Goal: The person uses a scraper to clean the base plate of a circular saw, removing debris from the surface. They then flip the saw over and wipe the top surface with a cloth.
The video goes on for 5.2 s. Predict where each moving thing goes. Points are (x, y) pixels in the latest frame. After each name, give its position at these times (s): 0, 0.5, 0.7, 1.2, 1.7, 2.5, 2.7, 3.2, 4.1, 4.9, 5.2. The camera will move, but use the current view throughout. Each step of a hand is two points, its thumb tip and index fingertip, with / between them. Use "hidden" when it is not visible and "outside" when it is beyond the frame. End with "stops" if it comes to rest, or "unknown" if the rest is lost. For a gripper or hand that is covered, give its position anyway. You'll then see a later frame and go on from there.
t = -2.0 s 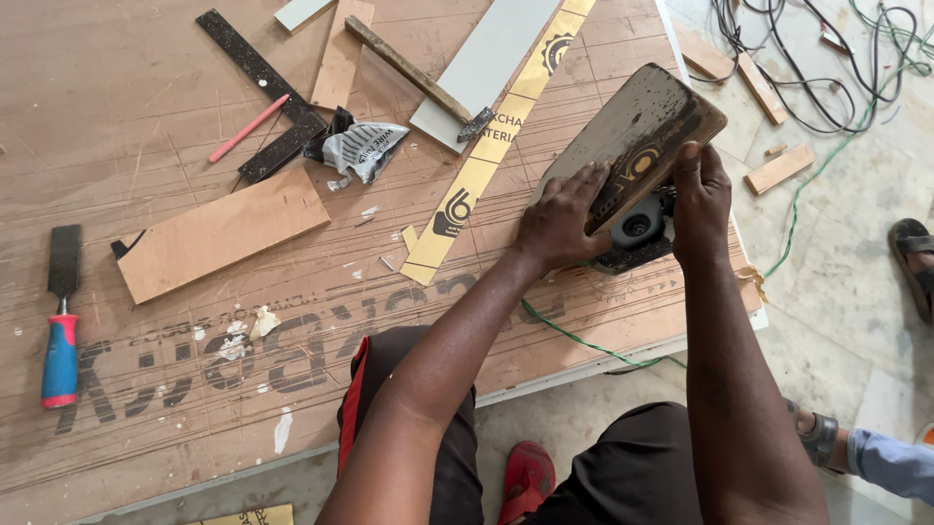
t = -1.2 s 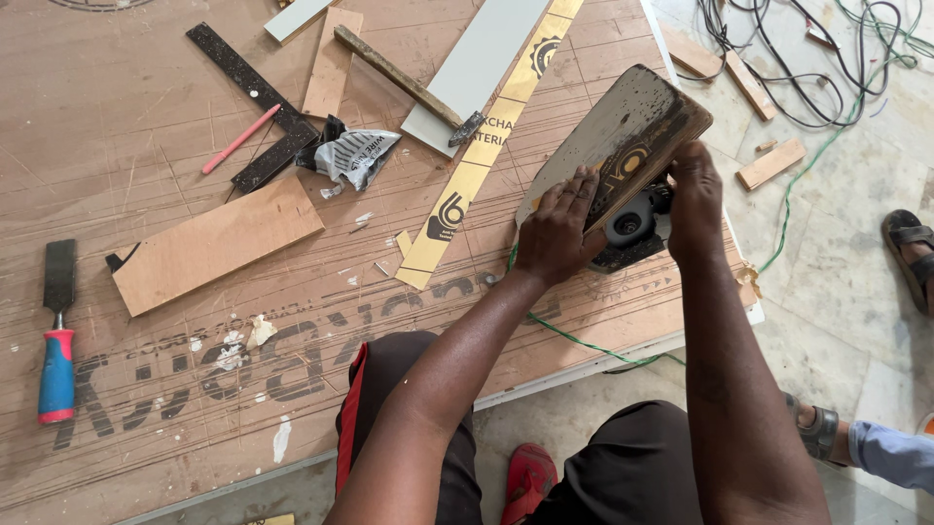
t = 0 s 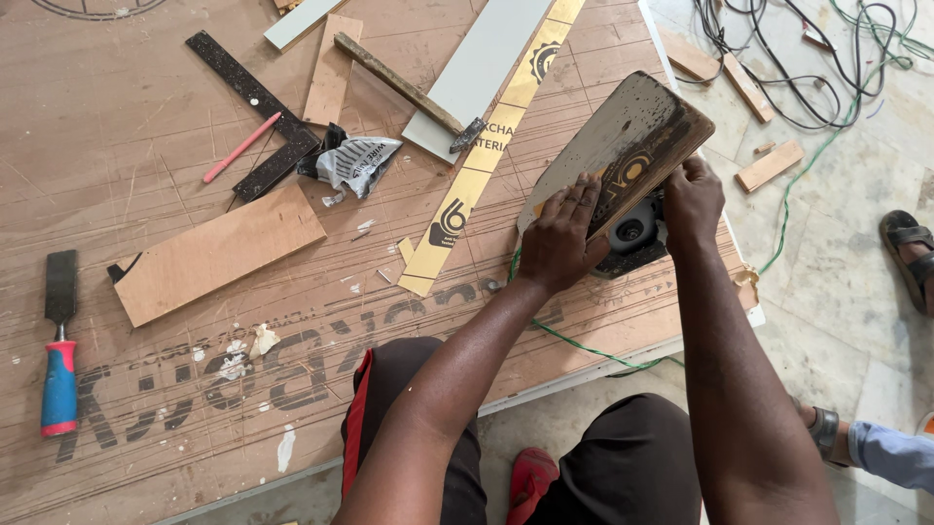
green circular saw with wooden base plate: (617, 178) (617, 178) (618, 178) (615, 178) (614, 178) (616, 179) (616, 180) (618, 181) (611, 183) (612, 181) (625, 201)
left hand: (603, 234)/(594, 176) (606, 235)/(593, 177) (606, 233)/(594, 176) (604, 232)/(592, 176) (603, 229)/(591, 176) (603, 231)/(594, 179) (603, 232)/(594, 181) (601, 232)/(594, 180) (597, 234)/(584, 184) (604, 236)/(581, 185) (578, 236)/(554, 207)
right hand: (675, 162)/(668, 165) (685, 163)/(675, 153) (681, 172)/(668, 157) (693, 154)/(673, 157) (659, 161)/(658, 166) (671, 167)/(666, 176) (691, 168)/(677, 184) (691, 176)/(669, 210) (684, 180)/(666, 208) (685, 178)/(673, 203) (716, 136)/(697, 152)

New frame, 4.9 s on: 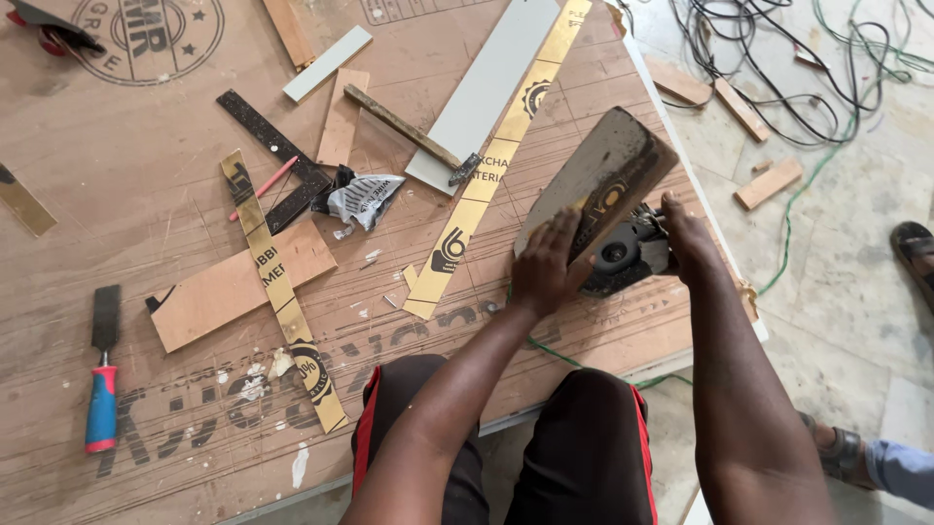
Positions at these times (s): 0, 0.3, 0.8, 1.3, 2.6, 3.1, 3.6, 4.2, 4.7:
green circular saw with wooden base plate: (603, 204) (614, 223) (625, 228) (621, 246) (614, 259) (636, 236) (628, 227) (643, 227) (644, 241)
left hand: (594, 257)/(571, 209) (571, 257)/(550, 229) (542, 272)/(517, 237) (563, 285)/(534, 251) (562, 257)/(551, 254) (608, 261)/(594, 259) (623, 259)/(621, 255) (571, 202)/(579, 190) (686, 205)/(676, 205)
right hand: (674, 198)/(666, 222) (691, 162)/(678, 175) (719, 180)/(715, 180) (713, 201)/(702, 192) (757, 240)/(760, 239) (697, 291)/(703, 287) (723, 224)/(717, 226) (749, 233)/(731, 237) (639, 310)/(666, 285)

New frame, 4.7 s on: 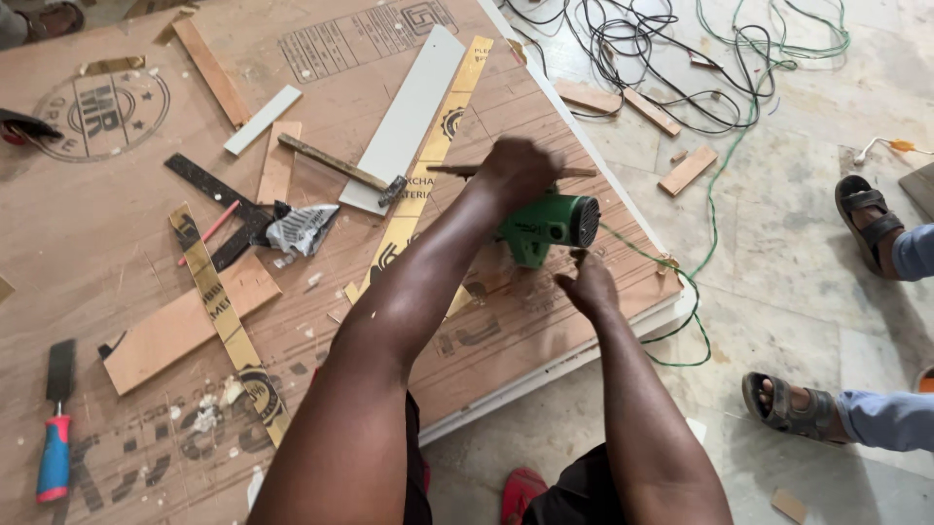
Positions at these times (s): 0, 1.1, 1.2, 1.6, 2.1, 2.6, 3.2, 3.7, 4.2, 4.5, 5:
green circular saw with wooden base plate: (537, 209) (563, 94) (564, 88) (510, 125) (553, 172) (542, 240) (549, 269) (544, 262) (552, 244) (544, 220) (534, 204)
right hand: (557, 274)/(577, 249) (527, 221)/(568, 175) (550, 213)/(582, 172) (657, 255)/(672, 199) (722, 154)/(675, 148) (592, 189)/(591, 203) (586, 214)/(576, 231) (558, 220)/(564, 220) (573, 213)/(579, 213) (566, 194)/(570, 195) (547, 188)/(557, 171)

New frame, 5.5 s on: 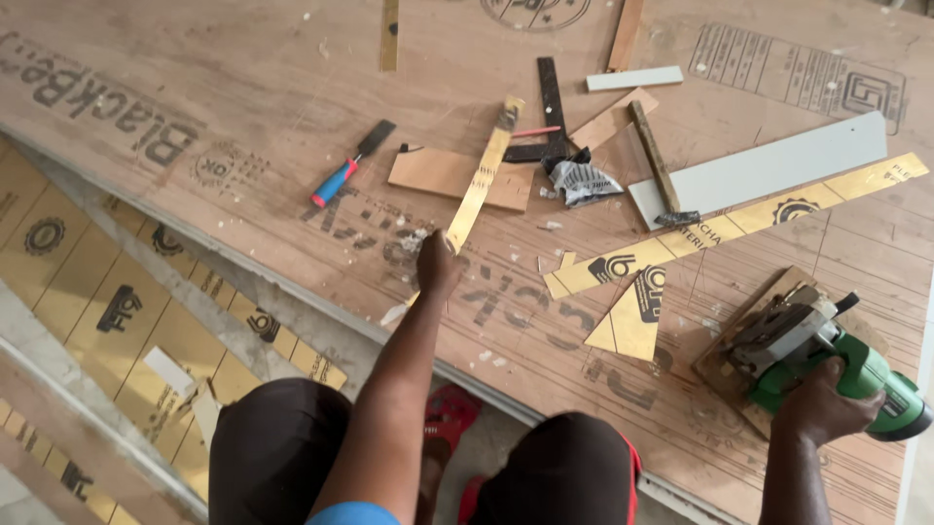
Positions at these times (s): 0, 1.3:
shorter gold printed laminate strip: (468, 211) (631, 134)
left hand: (462, 258)/(452, 238) (637, 165)/(631, 100)
right hand: (833, 366)/(862, 367) (818, 373)/(842, 376)

